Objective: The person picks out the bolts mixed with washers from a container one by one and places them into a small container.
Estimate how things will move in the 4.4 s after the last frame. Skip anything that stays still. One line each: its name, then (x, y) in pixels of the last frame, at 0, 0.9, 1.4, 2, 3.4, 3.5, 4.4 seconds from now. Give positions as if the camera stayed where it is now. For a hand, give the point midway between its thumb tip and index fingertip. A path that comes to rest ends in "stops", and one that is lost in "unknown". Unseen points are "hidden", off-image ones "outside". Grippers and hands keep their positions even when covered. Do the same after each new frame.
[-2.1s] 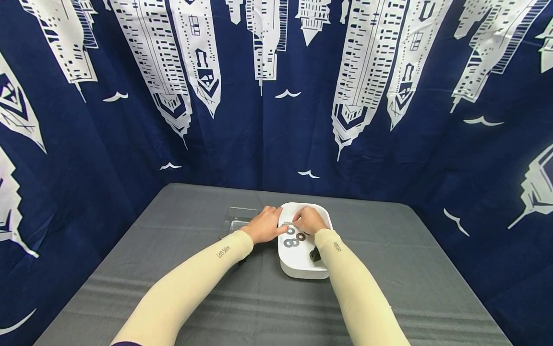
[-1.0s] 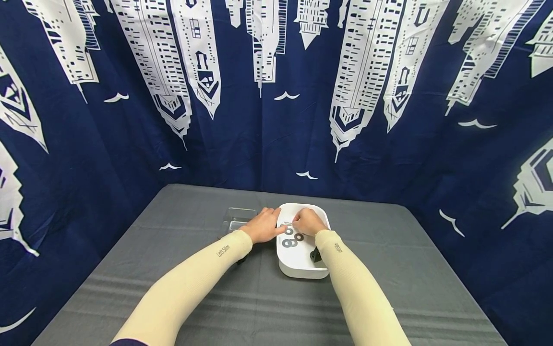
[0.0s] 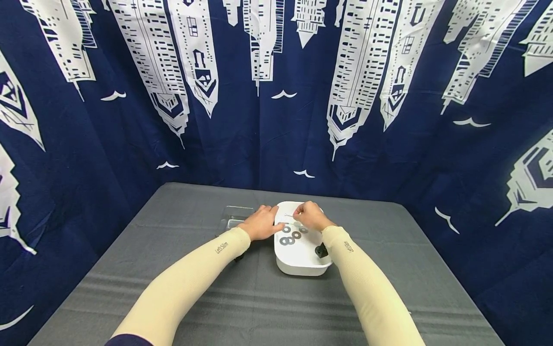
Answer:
small silver bolt: (288, 215) (288, 210) (283, 208) (277, 205) (253, 204) (251, 204) (240, 205)
left hand: (287, 216) (283, 215) (274, 210) (262, 208) (238, 209) (237, 210) (234, 211)
right hand: (301, 218) (300, 212) (295, 210) (288, 207) (265, 205) (263, 206) (253, 207)

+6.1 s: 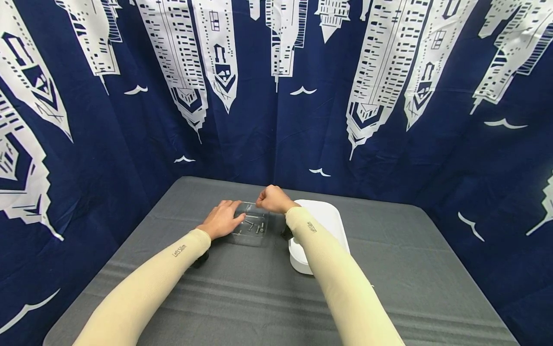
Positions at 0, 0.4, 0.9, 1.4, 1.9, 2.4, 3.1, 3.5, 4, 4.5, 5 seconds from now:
left hand: (249, 208) (249, 208) (250, 208) (256, 206) (265, 205) unknown
right hand: (265, 207) (269, 207) (280, 208) (290, 210) (299, 212) (306, 215) (312, 218) (314, 219) (314, 220) stops

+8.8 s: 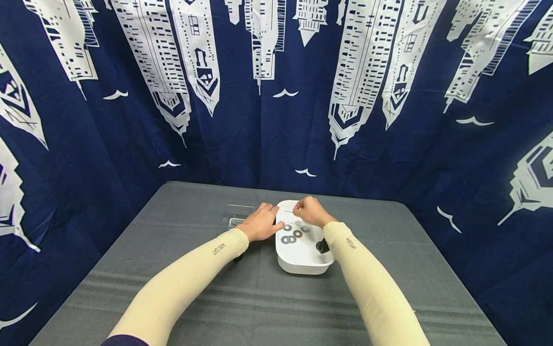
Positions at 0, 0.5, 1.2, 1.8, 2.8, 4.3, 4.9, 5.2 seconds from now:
small silver bolt: (289, 212) (287, 209) (281, 206) (275, 204) (264, 203) (247, 204) (242, 205) (239, 208)
left hand: (287, 215) (283, 213) (271, 207) (261, 206) (243, 206) (236, 210) unknown
right hand: (301, 214) (299, 211) (292, 208) (287, 206) (276, 205) (260, 206) (255, 208) (253, 209)

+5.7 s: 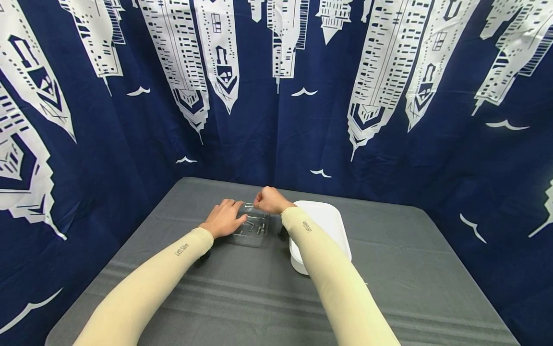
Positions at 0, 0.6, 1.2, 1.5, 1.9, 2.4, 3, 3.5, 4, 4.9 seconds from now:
small silver bolt: (250, 206) (253, 221) (253, 221) (253, 221) (253, 221) (253, 221) hidden hidden hidden hidden
right hand: (263, 208) (263, 208) (275, 210) (284, 212) (293, 213) (301, 213) (308, 216) (310, 219) (313, 221) (310, 225)

